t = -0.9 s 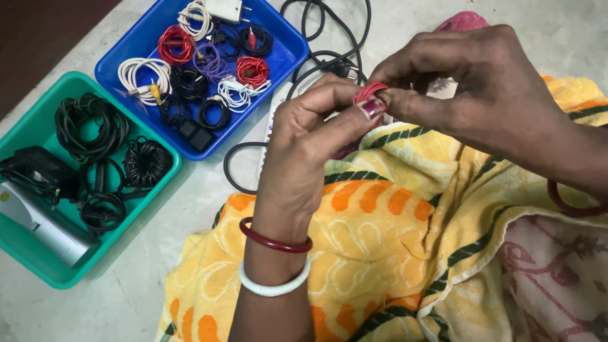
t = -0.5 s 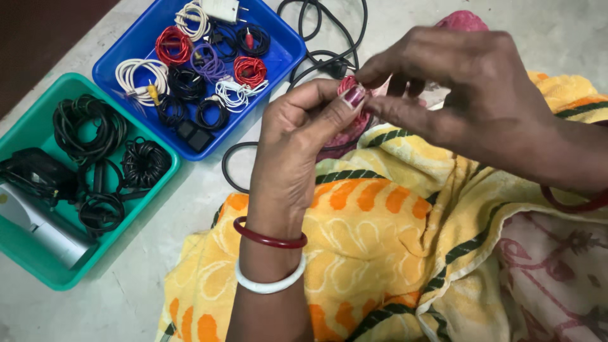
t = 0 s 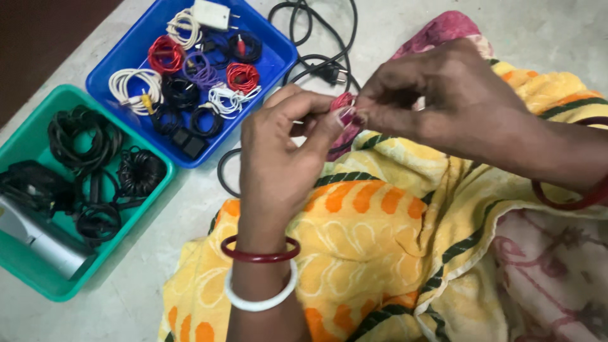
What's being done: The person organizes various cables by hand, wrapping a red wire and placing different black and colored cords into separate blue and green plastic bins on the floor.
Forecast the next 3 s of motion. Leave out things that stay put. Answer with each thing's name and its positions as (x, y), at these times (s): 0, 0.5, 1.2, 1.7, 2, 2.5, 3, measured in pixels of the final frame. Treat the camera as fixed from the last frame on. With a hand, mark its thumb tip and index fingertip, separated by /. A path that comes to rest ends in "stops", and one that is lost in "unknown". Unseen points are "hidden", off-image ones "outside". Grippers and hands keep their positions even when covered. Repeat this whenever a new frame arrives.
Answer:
coiled red wire: (343, 110) (340, 138) (343, 173) (321, 126) (309, 132) (287, 133) (292, 131)
left hand: (340, 116)/(337, 108) (327, 144)/(323, 132) (337, 170)/(335, 166) (315, 117)/(315, 104) (303, 129)/(299, 98) (291, 120)/(288, 113) (290, 134)/(288, 120)
right hand: (366, 116)/(371, 106) (366, 148)/(359, 147) (358, 141)/(354, 127) (339, 120)/(330, 107) (326, 133)/(314, 127) (325, 125)/(311, 111) (322, 133)/(311, 125)

